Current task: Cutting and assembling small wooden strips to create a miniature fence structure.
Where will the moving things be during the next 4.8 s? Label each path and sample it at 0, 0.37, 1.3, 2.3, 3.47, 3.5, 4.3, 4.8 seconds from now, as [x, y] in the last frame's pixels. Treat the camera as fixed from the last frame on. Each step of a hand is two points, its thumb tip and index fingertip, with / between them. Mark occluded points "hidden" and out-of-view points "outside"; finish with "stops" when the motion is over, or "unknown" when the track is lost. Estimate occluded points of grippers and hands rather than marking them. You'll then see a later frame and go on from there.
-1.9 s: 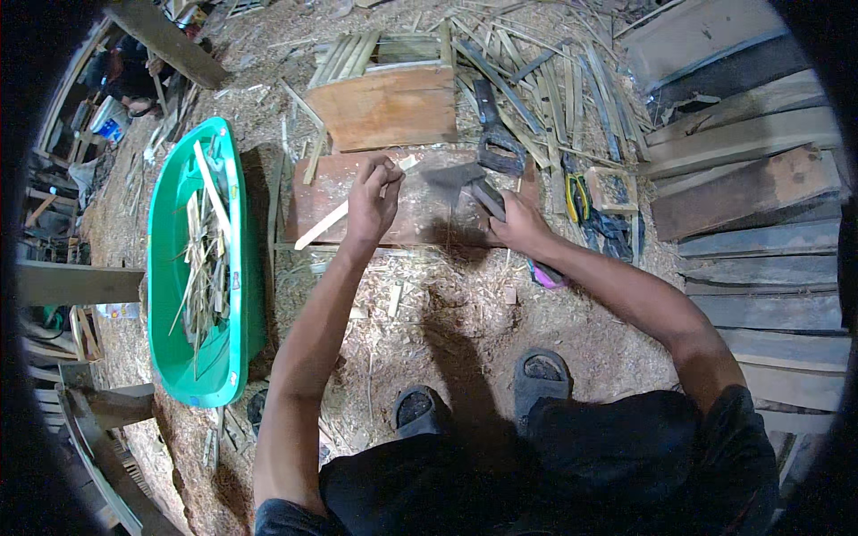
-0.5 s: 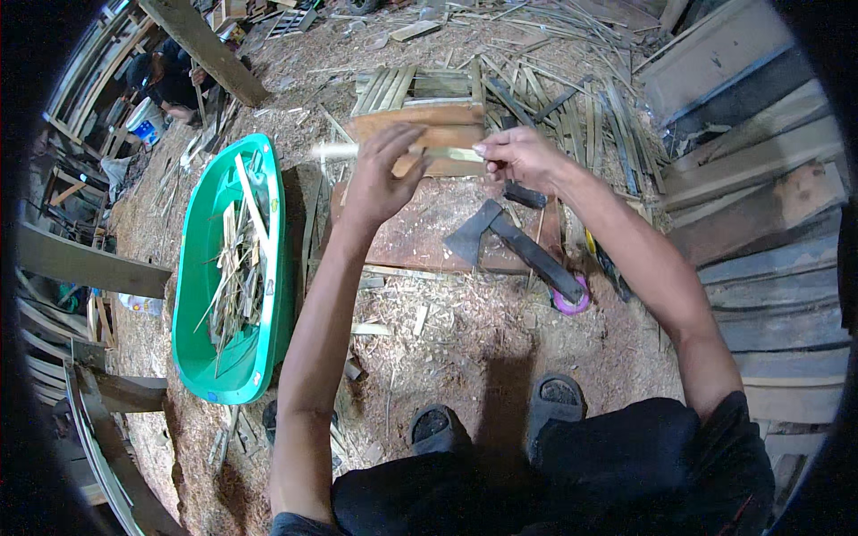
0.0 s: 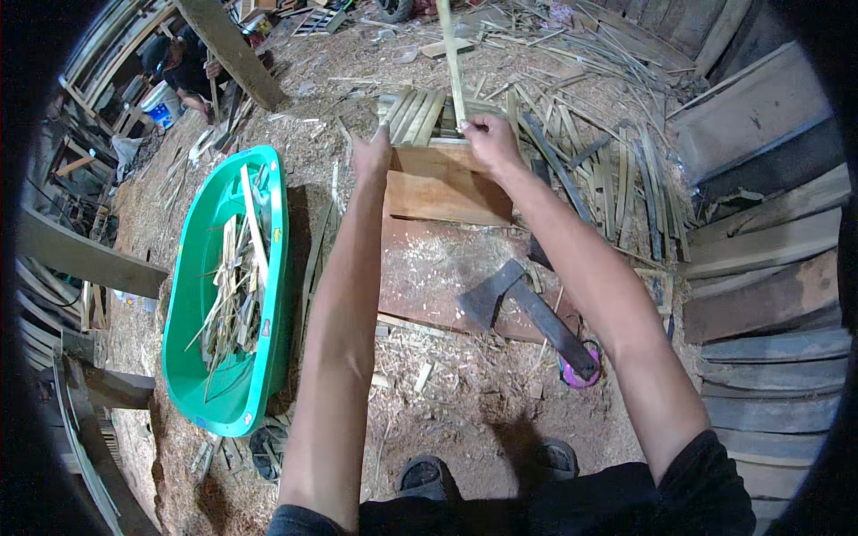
pale pointed bamboo strip: [449, 51] [439, 73] [450, 172] [395, 199] [383, 198] stops
wooden board with bamboo fence pickets: [446, 158] [441, 158] [386, 266] [401, 264] [398, 259] [398, 259] [397, 261] [396, 253]
left hand: [382, 124]/[352, 131] [386, 135]/[387, 145] [334, 266]/[348, 253] [338, 241]/[350, 238] [418, 312]/[408, 267] [416, 311]/[409, 267] [422, 308]/[410, 265] [425, 298]/[421, 286]
right hand: [458, 126]/[461, 126] [472, 146]/[476, 144] [442, 249]/[433, 225] [415, 260]/[422, 254] [420, 268]/[423, 263] [420, 268]/[423, 263] [421, 268]/[418, 263] [420, 259]/[417, 250]

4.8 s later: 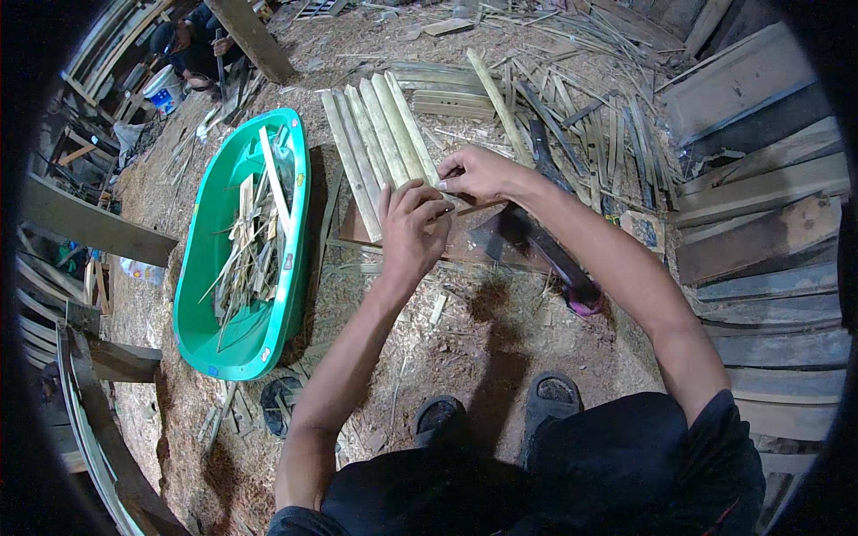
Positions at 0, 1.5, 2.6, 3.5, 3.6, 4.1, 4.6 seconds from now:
hatchet with dark handle: [536, 237] [533, 246] [495, 182] [471, 198] [466, 189] [464, 182] [471, 196]
pale pointed bamboo strip: [414, 134] [411, 130] [413, 130] [410, 125] [405, 123] [402, 120] [408, 124]
left hand: [449, 217]/[445, 205] [432, 183]/[426, 175] [435, 186]/[431, 177] stops
right hand: [443, 188]/[439, 182] [517, 235]/[527, 212] [481, 197]/[484, 169] [481, 216]/[486, 187] [478, 209]/[482, 183] [474, 205]/[477, 170] [480, 213]/[480, 175]

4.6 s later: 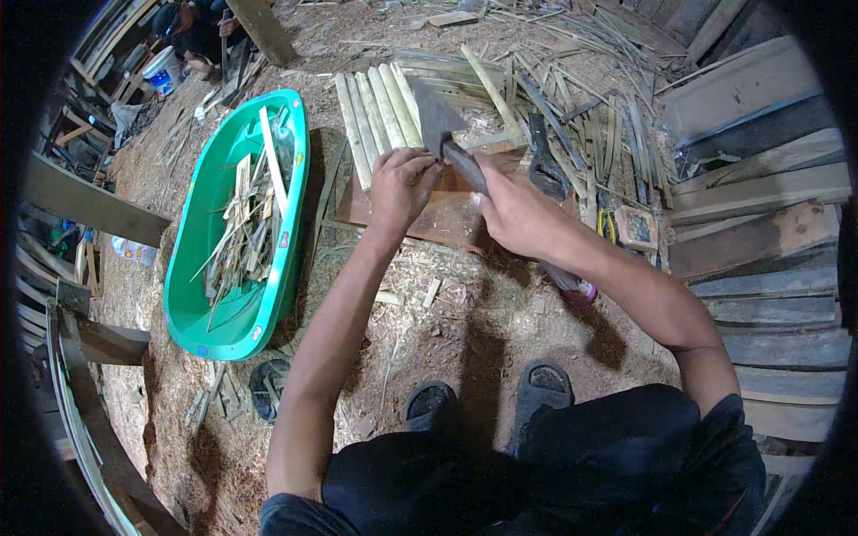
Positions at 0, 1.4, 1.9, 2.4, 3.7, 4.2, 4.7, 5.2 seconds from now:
left hand: [437, 169]/[433, 159] [440, 172]/[411, 145] [436, 170]/[408, 141] [438, 172]/[409, 140] [433, 178]/[415, 142] stops

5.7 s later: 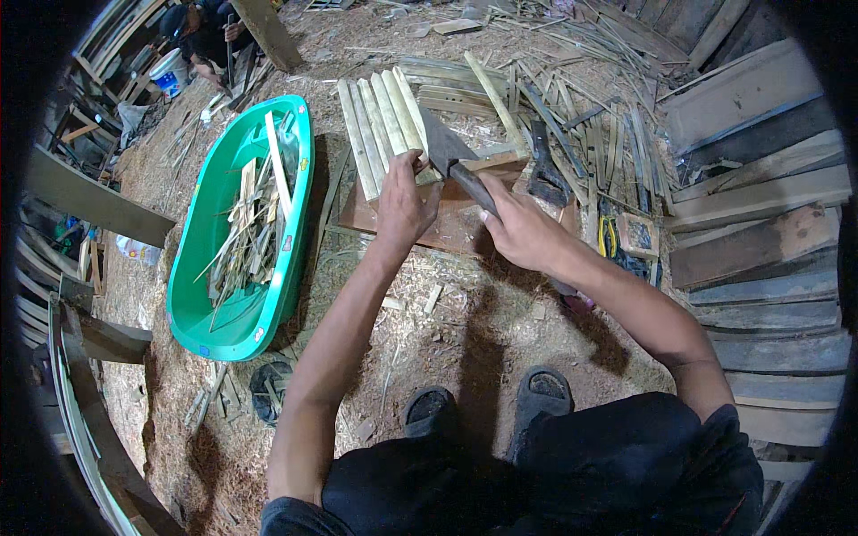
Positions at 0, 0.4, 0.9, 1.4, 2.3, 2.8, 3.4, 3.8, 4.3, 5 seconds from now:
hatchet with dark handle: [480, 192] [478, 192] [482, 187] [474, 176] [473, 174] [478, 193] [479, 182] [485, 187] [482, 177] [486, 195]
right hand: [487, 211]/[484, 176] [488, 211]/[488, 173] [491, 209]/[491, 173] [486, 206]/[484, 165] [486, 202]/[486, 159] [485, 212]/[489, 179] [490, 206]/[490, 170] [499, 217]/[496, 179] [494, 207]/[493, 167] [490, 215]/[489, 179]

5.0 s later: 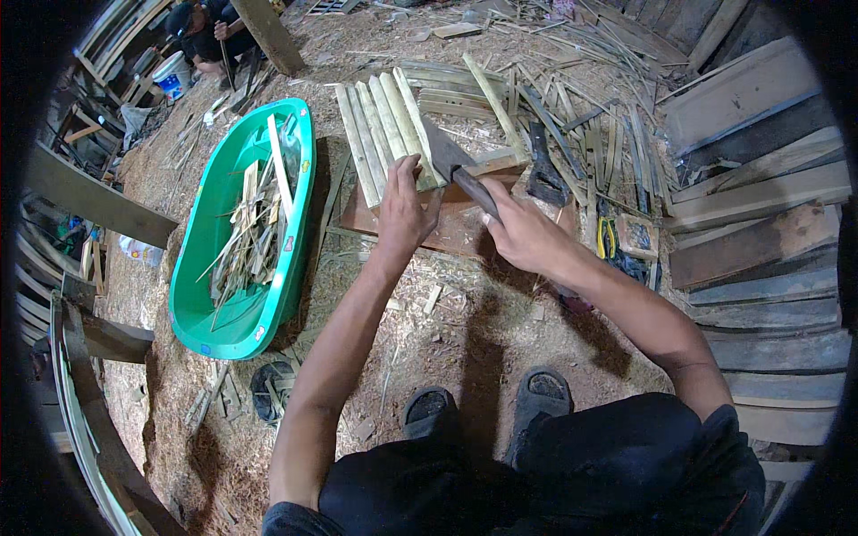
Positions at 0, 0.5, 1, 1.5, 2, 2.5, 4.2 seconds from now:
hatchet with dark handle: [483, 196] [478, 186] [467, 181] [473, 191] [481, 204] [524, 268] [503, 273]
pale pointed bamboo strip: [420, 125] [419, 125] [402, 94] [414, 120] [419, 127] [424, 134] [430, 144]
left hand: [437, 189]/[417, 154] [434, 189]/[413, 152] [431, 191]/[410, 152] [434, 190]/[410, 152] [436, 192]/[412, 152] [425, 193]/[404, 158] [379, 175]/[389, 171]
right hand: [486, 215]/[485, 180] [486, 211]/[486, 172] [479, 212]/[478, 165] [483, 217]/[483, 174] [488, 220]/[489, 189] [532, 265]/[527, 233] [419, 165]/[417, 164]

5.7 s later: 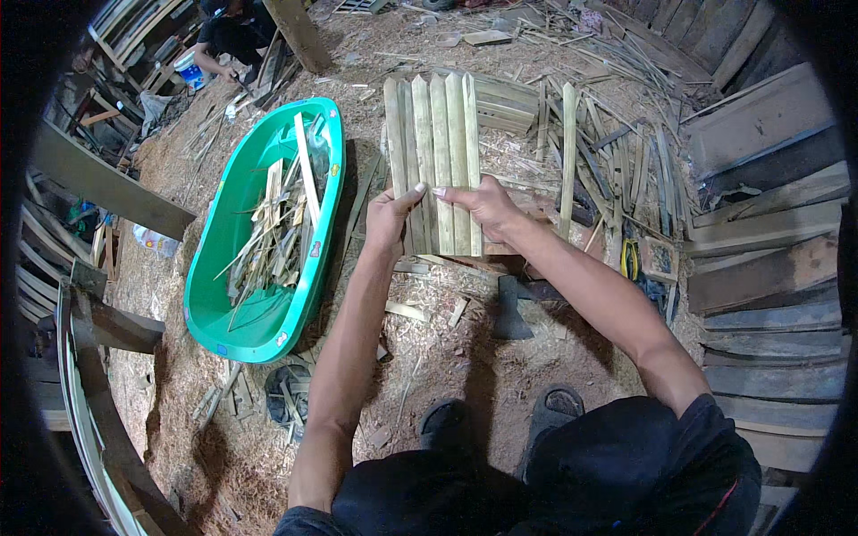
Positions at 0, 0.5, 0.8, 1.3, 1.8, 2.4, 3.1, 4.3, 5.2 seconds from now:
pale pointed bamboo strip: [473, 162] [474, 162] [474, 160] [473, 160] [472, 161] [481, 156] [474, 158] [510, 154] [509, 166]
wooden board with bamboo fence pickets: [472, 181] [471, 180] [471, 179] [470, 179] [469, 180] [478, 181] [472, 178] [505, 176] [503, 188]
left hand: [420, 187]/[425, 186] [424, 187]/[428, 185] [410, 179]/[418, 178] [411, 177]/[420, 176] [413, 179]/[420, 179] [424, 177]/[432, 176] [402, 175]/[412, 173] [446, 169]/[455, 167] [442, 178]/[454, 172]
right hand: [439, 193]/[442, 185] [441, 190]/[445, 181] [441, 189]/[442, 178] [440, 187]/[445, 175] [440, 190]/[438, 177] [447, 187]/[443, 166] [441, 184]/[439, 177] [477, 177]/[473, 168] [504, 156]/[487, 164]

